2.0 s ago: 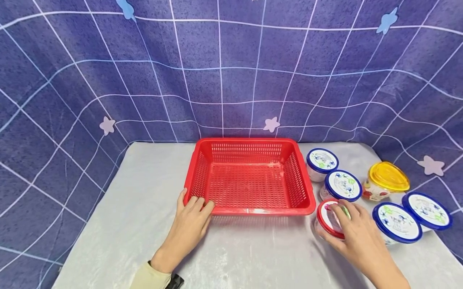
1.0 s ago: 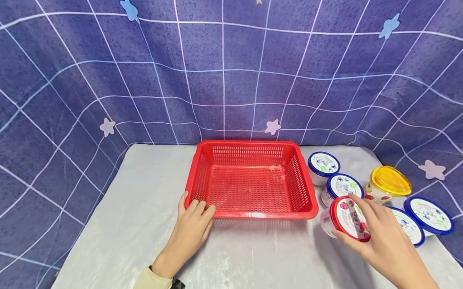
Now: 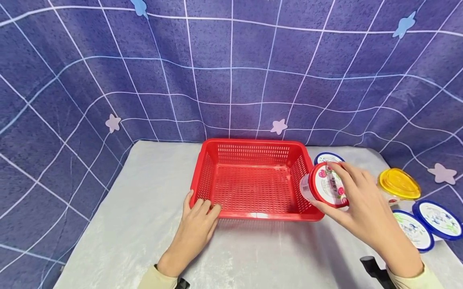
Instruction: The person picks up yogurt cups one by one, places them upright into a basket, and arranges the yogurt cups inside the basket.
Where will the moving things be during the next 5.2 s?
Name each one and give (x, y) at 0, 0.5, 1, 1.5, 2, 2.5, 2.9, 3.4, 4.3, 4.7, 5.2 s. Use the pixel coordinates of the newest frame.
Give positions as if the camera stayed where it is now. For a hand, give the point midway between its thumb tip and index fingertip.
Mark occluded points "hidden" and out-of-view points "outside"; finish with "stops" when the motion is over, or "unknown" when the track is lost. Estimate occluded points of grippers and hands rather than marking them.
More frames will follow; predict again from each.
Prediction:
red-lidded yogurt cup: (326, 185) (305, 172) (292, 165) (289, 165) (284, 167) stops
blue-lidded yogurt cup: (413, 232) (413, 232) (413, 232) (413, 232) (413, 232) (413, 232) (413, 232) (413, 232) (413, 232) (413, 232) (398, 231)
right hand: (316, 186) (298, 171) (285, 162) (282, 164) (277, 166) (276, 165) (282, 168) (291, 177) (332, 199) (365, 208) (389, 215)

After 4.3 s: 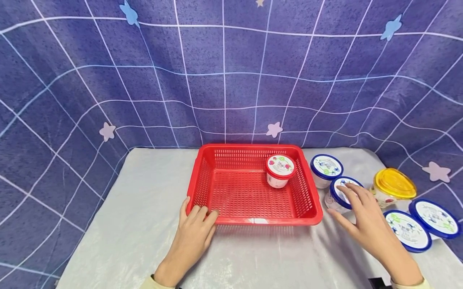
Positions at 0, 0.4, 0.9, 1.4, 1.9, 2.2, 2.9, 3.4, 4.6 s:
blue-lidded yogurt cup: (405, 231) (405, 231) (395, 231) (393, 231) (394, 230) (397, 228) (391, 219) (381, 208) (324, 183)
right hand: (328, 200) (362, 209) (386, 215) (382, 219) (385, 218) (389, 218) (380, 211) (369, 202) (310, 182)

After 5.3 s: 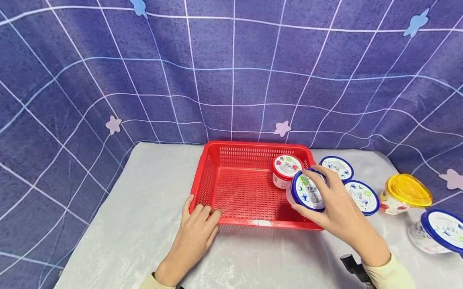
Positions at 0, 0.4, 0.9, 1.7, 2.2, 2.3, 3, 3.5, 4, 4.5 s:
blue-lidded yogurt cup: (307, 192) (303, 193) (298, 196) (291, 202) stops
blue-lidded yogurt cup: (439, 232) (439, 232) (439, 232) (439, 232) (439, 232) (439, 232) (439, 232) (439, 232) (455, 234) (448, 233)
right hand: (294, 191) (289, 191) (284, 193) (282, 196) (290, 193) (293, 192) (332, 196) (388, 206) (435, 212) (433, 220)

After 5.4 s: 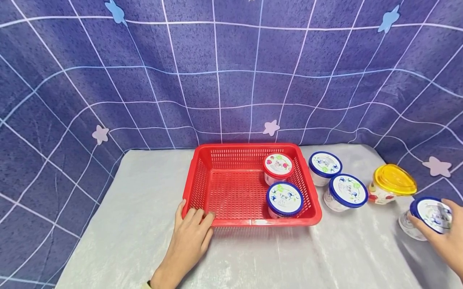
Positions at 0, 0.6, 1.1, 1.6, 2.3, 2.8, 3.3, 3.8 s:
blue-lidded yogurt cup: (428, 218) (433, 212) (429, 203) (393, 184) (331, 167) (290, 161) (269, 156) (250, 157)
right hand: (423, 207) (433, 198) (427, 191) (388, 180) (324, 168) (282, 161) (261, 157) (243, 158)

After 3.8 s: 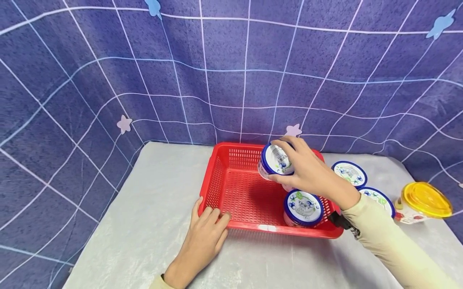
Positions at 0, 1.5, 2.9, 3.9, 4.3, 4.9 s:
blue-lidded yogurt cup: (276, 161) (264, 172) stops
right hand: (266, 160) (254, 170) (293, 178) (356, 191) (356, 196) (362, 196)

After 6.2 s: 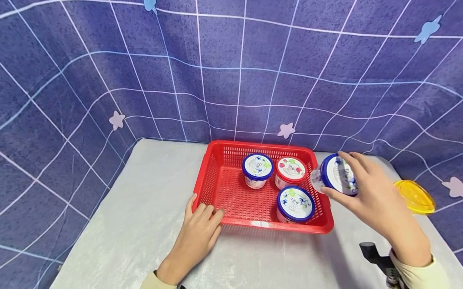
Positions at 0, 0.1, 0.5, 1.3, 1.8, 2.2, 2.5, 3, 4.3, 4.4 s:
blue-lidded yogurt cup: (336, 175) (329, 176) (305, 175) (263, 193) (257, 198) stops
right hand: (326, 173) (319, 174) (291, 176) (248, 193) (241, 198) (239, 200) (243, 201) (272, 193) (383, 173) (386, 174)

